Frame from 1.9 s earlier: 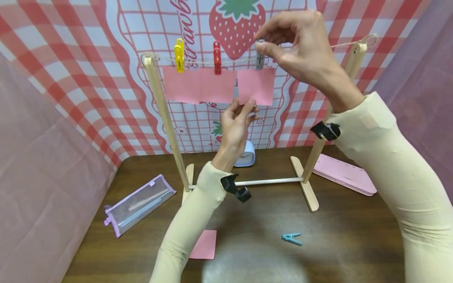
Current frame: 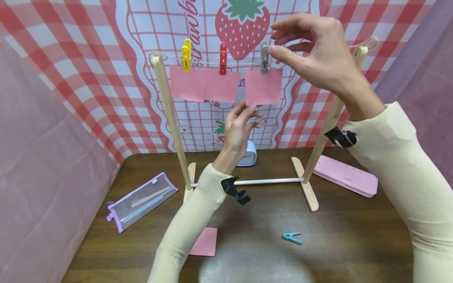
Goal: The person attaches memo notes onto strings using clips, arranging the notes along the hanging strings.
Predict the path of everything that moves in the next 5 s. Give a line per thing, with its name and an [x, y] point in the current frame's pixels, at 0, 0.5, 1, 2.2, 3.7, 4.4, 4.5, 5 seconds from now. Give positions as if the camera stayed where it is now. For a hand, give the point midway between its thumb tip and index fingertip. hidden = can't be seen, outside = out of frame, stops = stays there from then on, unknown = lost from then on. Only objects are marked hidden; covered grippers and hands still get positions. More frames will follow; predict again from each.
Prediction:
left hand: [254, 105] [249, 123] [234, 140] [219, 189] [211, 234] [210, 236] [209, 236] [212, 234]
right hand: [270, 41] [287, 64] [283, 113] [285, 178] [291, 234] stops

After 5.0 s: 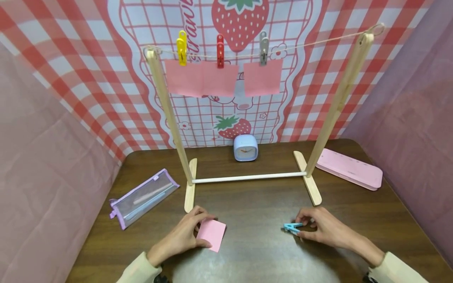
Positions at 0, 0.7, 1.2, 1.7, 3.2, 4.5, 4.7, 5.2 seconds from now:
blue clothespin: [292, 228] [292, 224] [291, 219] [289, 205] [298, 129] [324, 36] [325, 27] [316, 33]
pink memo note: [212, 234] [212, 219] [222, 214] [233, 204] [264, 153] [292, 103] [296, 99] [302, 87]
left hand: [214, 231] [212, 214] [221, 215] [229, 208] [258, 158] [287, 111] [291, 107] [298, 98]
right hand: [296, 230] [295, 226] [292, 218] [292, 204] [298, 130] [324, 22] [323, 11] [313, 18]

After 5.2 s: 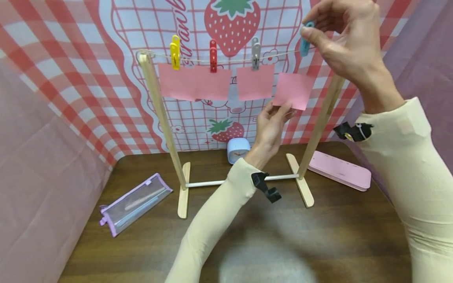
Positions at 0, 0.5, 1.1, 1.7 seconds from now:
blue clothespin: [306, 39] [304, 47] stops
pink memo note: [293, 91] [298, 82] stops
left hand: [290, 102] [295, 93] [297, 92] [294, 100]
right hand: [303, 25] [302, 34] [301, 41] [311, 29]

